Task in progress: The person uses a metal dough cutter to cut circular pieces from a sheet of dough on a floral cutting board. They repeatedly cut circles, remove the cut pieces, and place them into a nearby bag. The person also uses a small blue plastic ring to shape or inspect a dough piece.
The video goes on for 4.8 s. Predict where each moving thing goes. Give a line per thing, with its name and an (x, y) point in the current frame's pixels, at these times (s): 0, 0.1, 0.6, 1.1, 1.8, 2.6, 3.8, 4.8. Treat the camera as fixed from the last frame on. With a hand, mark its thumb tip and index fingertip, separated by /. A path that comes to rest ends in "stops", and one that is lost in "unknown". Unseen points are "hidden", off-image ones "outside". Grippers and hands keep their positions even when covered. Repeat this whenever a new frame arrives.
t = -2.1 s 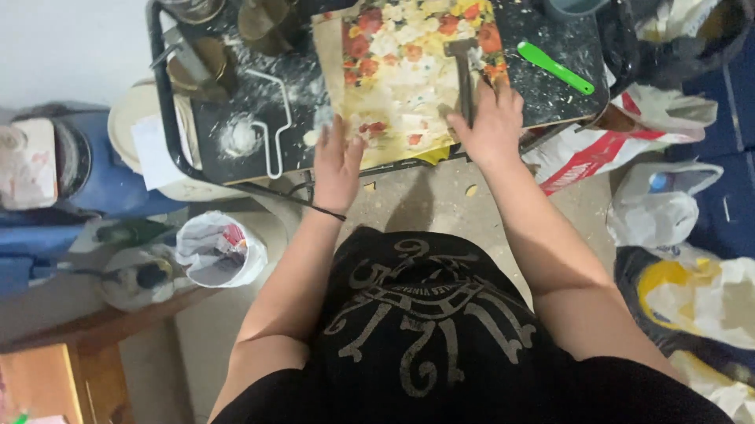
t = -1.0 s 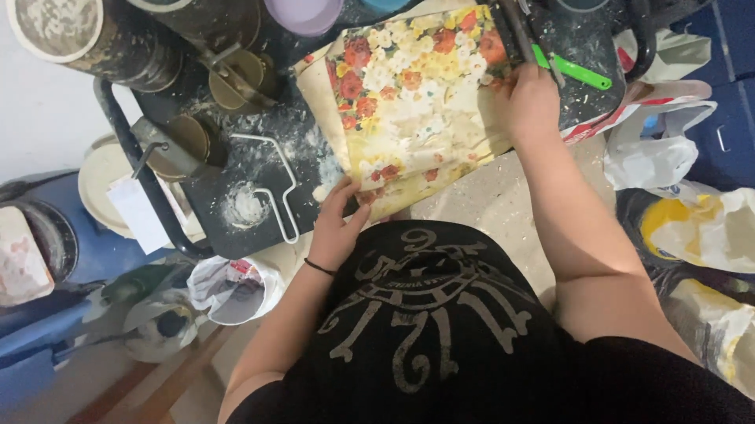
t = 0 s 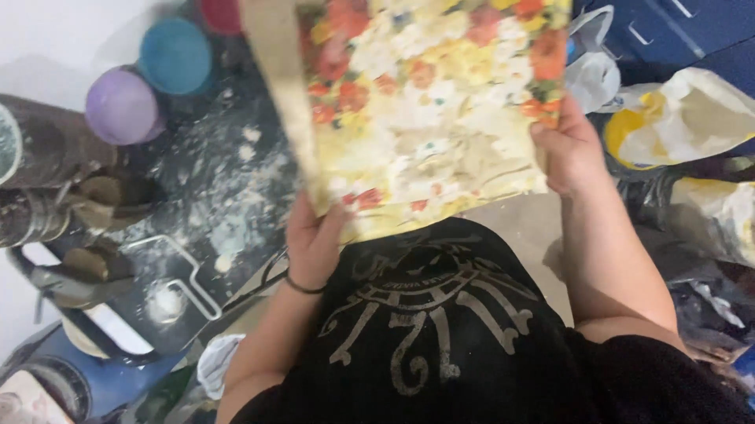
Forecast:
floral mat with paper backing: (425, 106) (489, 82) (532, 61) (522, 47) (519, 58) (577, 46) (263, 169) (263, 169)
red and white plastic bag: (477, 81) (477, 81) (477, 81) (477, 81) (477, 81) (477, 81) (460, 35) outside
left hand: (337, 208)/(325, 180) (407, 171)/(395, 143) (498, 65)/(487, 42) (470, 31)/(478, 42) (464, 42)/(459, 52) (485, 89)/(494, 44) (499, 116)/(495, 115) (486, 39)/(485, 50)
right hand: (528, 128)/(538, 85) (587, 111)/(603, 70) (578, 37)/outside (575, 14)/(549, 7) (586, 1)/(576, 5) outside (504, 19)/(505, 13) outside

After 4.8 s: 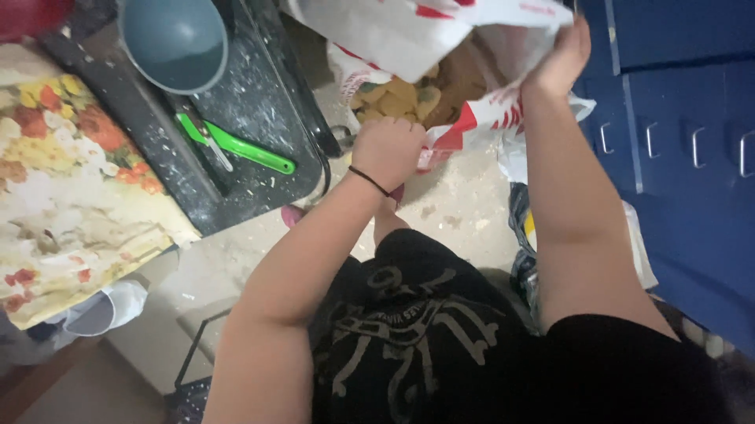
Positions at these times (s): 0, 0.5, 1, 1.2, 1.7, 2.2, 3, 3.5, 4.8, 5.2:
red and white plastic bag: (442, 77) (432, 72) (409, 90) (413, 92) (409, 106) (405, 97) (387, 162) stops
left hand: (411, 136)/(407, 144) (387, 138)/(391, 149) (402, 156)/(403, 149) (395, 196)/(398, 191) (390, 201)/(387, 205) (383, 198)/(387, 203) (110, 364)/(126, 337) outside outside outside
right hand: (560, 22)/(553, 8) (540, 48)/(539, 35) (476, 101)/(474, 91) (424, 123)/(415, 106) (419, 69)/(395, 38) (454, 113)/(447, 85) outside/(97, 419) (50, 388)/(71, 368) (44, 323)/(31, 316) (80, 326)/(75, 318)

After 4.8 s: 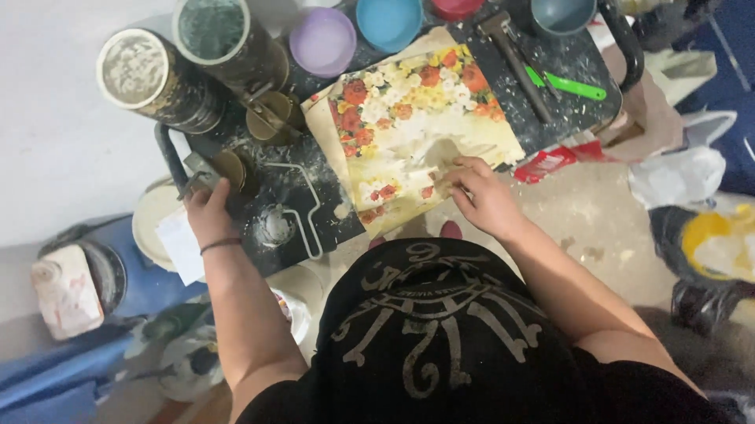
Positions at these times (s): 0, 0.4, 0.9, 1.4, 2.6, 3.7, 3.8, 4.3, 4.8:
metal hammer: (516, 65) (516, 65) (516, 65) (511, 56) (459, 168) (457, 148) stops
grey metal screw clamp: (203, 177) (281, 178) (404, 123) (415, 127) (410, 146) (406, 133) (403, 129) (406, 137) (409, 136)
brass mold body with yellow filling: (226, 173) (308, 184) (382, 115) (395, 126) (393, 131) (385, 125) (380, 117) (401, 144) (426, 137)
left hand: (221, 176)/(204, 185) (282, 195)/(282, 185) (422, 150)/(395, 140) (388, 150)/(399, 135) (417, 106)/(410, 114) (399, 144)/(366, 100) (394, 133)/(362, 97) (416, 174)/(405, 117) (429, 153)/(408, 117)
right hand: (447, 190)/(443, 181) (469, 194)/(469, 187) (486, 184)/(483, 177) (519, 95)/(527, 78) (474, 199)/(469, 204) (405, 169)/(421, 168) (407, 161)/(415, 162) (391, 152)/(411, 157) (404, 99)/(409, 90)

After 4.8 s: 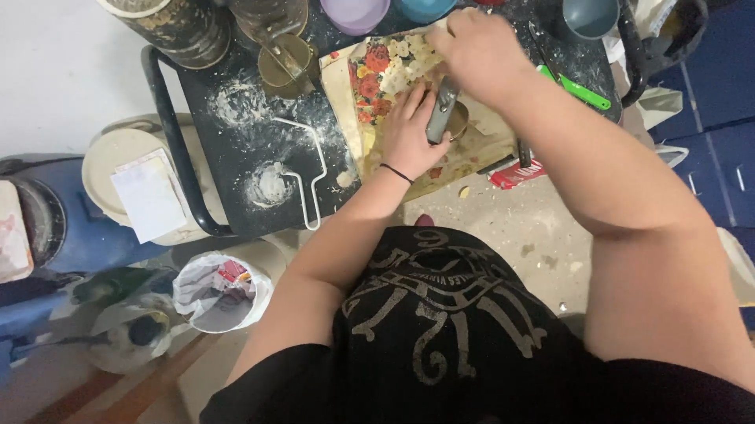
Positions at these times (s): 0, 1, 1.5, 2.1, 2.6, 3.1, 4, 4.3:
metal hammer: (523, 132) (523, 132) (523, 132) (523, 132) (523, 132) (533, 80) (558, 110) (537, 119)
grey metal screw clamp: (441, 112) (442, 110) (407, 98) (229, 124) (236, 130) stops
brass mold body with yellow filling: (451, 118) (452, 119) (446, 130) (440, 171) (438, 172) (440, 132) (451, 119) (458, 119)
left hand: (449, 135)/(436, 94) (448, 135)/(436, 90) (415, 123)/(401, 93) (243, 137)/(213, 120) (263, 180)/(246, 192) (439, 156)/(430, 104) (457, 148)/(447, 94) (468, 150)/(458, 94)
right hand: (444, 73)/(449, 64) (487, 95)/(495, 71) (437, 164)/(461, 108) (454, 177)/(448, 173) (448, 182)/(436, 175) (497, 124)/(521, 84) (535, 153)/(524, 154) (526, 159)/(524, 161)

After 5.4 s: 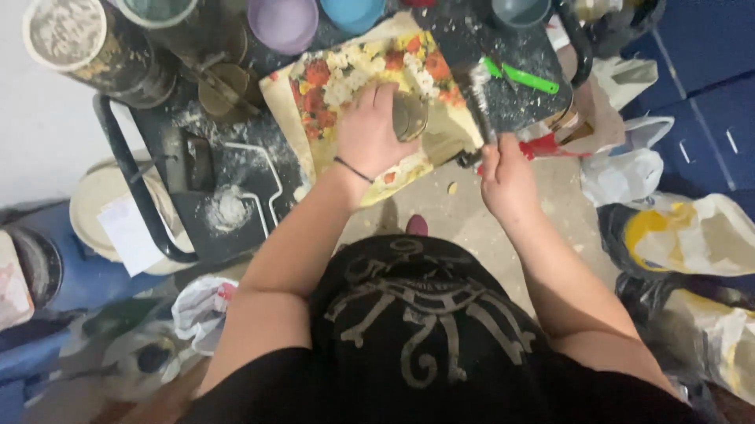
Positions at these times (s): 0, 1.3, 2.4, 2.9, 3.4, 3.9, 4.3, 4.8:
metal hammer: (480, 108) (456, 118) (464, 103) (483, 88) (434, 88) (424, 94) (426, 100) (426, 100)
brass mold body with yellow filling: (403, 115) (381, 120) (392, 102) (349, 69) (322, 99) (312, 99) stops
brass mold ring: hidden (386, 137) hidden (366, 134) (366, 134) (357, 126) (412, 173) (592, 182)
flat yellow oval piece: hidden hidden hidden (361, 135) (361, 135) (365, 128) (412, 173) (546, 164)
left hand: (422, 139)/(395, 85) (391, 100)/(362, 67) (417, 138)/(386, 81) (369, 73)/(343, 43) (315, 71)/(316, 71) (363, 123)/(356, 97) (404, 142)/(428, 135) (553, 127)/(562, 129)
right hand: (480, 148)/(484, 157) (465, 147)/(470, 163) (466, 147)/(470, 157) (482, 132)/(481, 143) (446, 123)/(449, 111) (435, 140)/(441, 112) (406, 204)/(463, 156) (625, 177)/(609, 151)

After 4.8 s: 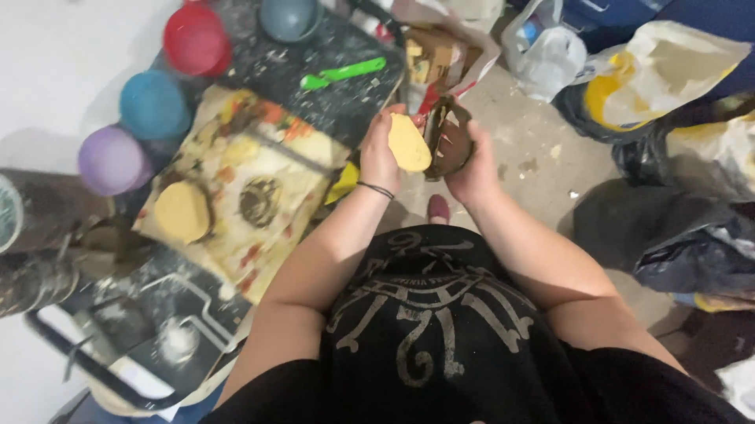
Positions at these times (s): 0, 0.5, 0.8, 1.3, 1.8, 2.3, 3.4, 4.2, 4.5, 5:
brass mold ring: (449, 139) (508, 26) (485, 1) outside outside (405, 57) (181, 298) stops
oval brass mold plate: (260, 201) (260, 201) (260, 201) (260, 201) (260, 201) (260, 201) (259, 206) (290, 137) (414, 29) outside
flat yellow oval piece: (408, 143) (462, 9) hidden hidden hidden hidden hidden hidden hidden hidden
left hand: (384, 113)/(398, 107) (489, 24)/(466, 30) (461, 13)/(466, 4) outside outside (380, 79)/(373, 72) (235, 270)/(197, 255) (311, 153)/(270, 114) (432, 57)/(409, 2) outside
right hand: (468, 121)/(452, 99) outside/(505, 1) outside (453, 3)/(434, 3) outside/(452, 19) (456, 45)/(453, 36) (263, 188)/(266, 170) (307, 125)/(297, 114) (430, 2)/(410, 9) outside/(439, 5)

